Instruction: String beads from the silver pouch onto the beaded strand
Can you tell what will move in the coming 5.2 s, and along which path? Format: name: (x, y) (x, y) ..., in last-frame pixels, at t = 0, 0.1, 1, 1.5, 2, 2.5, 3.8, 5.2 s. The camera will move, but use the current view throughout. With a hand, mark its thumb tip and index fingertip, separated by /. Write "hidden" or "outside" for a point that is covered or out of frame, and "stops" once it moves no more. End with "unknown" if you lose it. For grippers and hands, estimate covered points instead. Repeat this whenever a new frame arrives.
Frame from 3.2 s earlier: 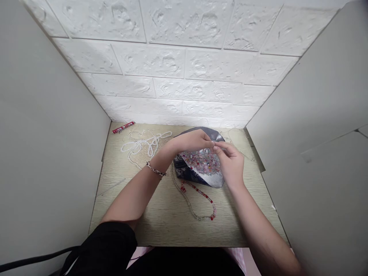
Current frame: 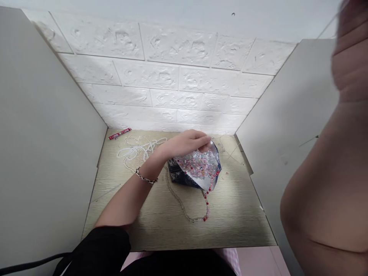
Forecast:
red, pink and clear beaded strand: (205, 219) (206, 219) (219, 205) (209, 214) (210, 209) (213, 197) (210, 199) (205, 213)
left hand: (212, 139)/(208, 151) (211, 124)/(216, 144) (217, 121)/(218, 133) (201, 129)/(201, 137) (200, 124)/(202, 130) (166, 91)/(179, 93) (167, 91)/(180, 95) (198, 137)/(193, 146)

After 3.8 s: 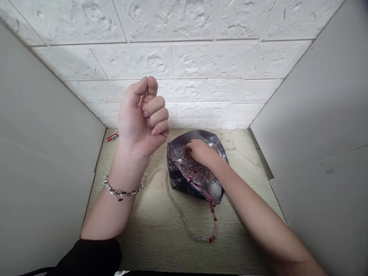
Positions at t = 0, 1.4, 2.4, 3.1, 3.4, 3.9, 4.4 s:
red, pink and clear beaded strand: (212, 238) (208, 244) stops
left hand: (147, 79)/(165, 83) (199, 139)/(194, 149) (199, 135)/(192, 145) (199, 137)/(188, 144) (200, 137)/(187, 144) (202, 133)/(188, 144) (201, 130)/(194, 143)

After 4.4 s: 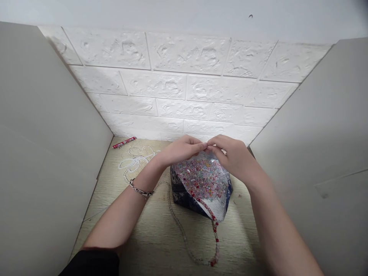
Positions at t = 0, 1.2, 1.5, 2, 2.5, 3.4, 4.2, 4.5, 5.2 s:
red, pink and clear beaded strand: (213, 263) (212, 262) (211, 261) (212, 263) (213, 261) (215, 255) (214, 258) (212, 263) (212, 264)
left hand: (211, 147)/(203, 158) (204, 140)/(202, 145) (204, 138)/(202, 144) (207, 147)/(202, 155) (209, 147)/(205, 155) (203, 150)/(203, 156) (203, 151)/(200, 158) (204, 150)/(201, 159) (207, 145)/(206, 154)
right hand: (213, 147)/(207, 153) (200, 165)/(198, 169) (200, 166)/(200, 168) (210, 144)/(209, 146) (209, 147)/(208, 145) (208, 151)/(207, 149) (208, 152)/(205, 152) (207, 152)/(203, 152) (209, 147)/(207, 150)

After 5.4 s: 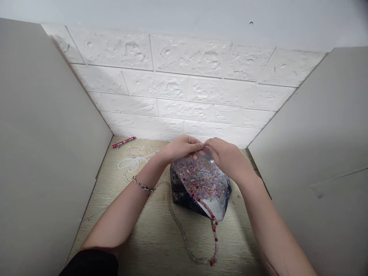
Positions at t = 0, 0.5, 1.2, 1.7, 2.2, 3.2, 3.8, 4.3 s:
red, pink and clear beaded strand: (212, 261) (214, 263) (214, 263) (217, 261) (219, 263) (217, 273) (213, 268) (213, 268)
left hand: (209, 145)/(207, 155) (214, 150)/(214, 159) (211, 144)/(209, 153) (204, 128)/(204, 135) (165, 99)/(172, 103) (206, 128)/(205, 136) (207, 155)/(203, 162) (208, 155)/(198, 163)
right hand: (210, 148)/(207, 152) (214, 146)/(220, 157) (207, 161)/(207, 163) (205, 159)/(200, 158) (196, 163)/(190, 163) (193, 164)/(191, 168) (212, 154)/(210, 150) (210, 155)/(209, 151)

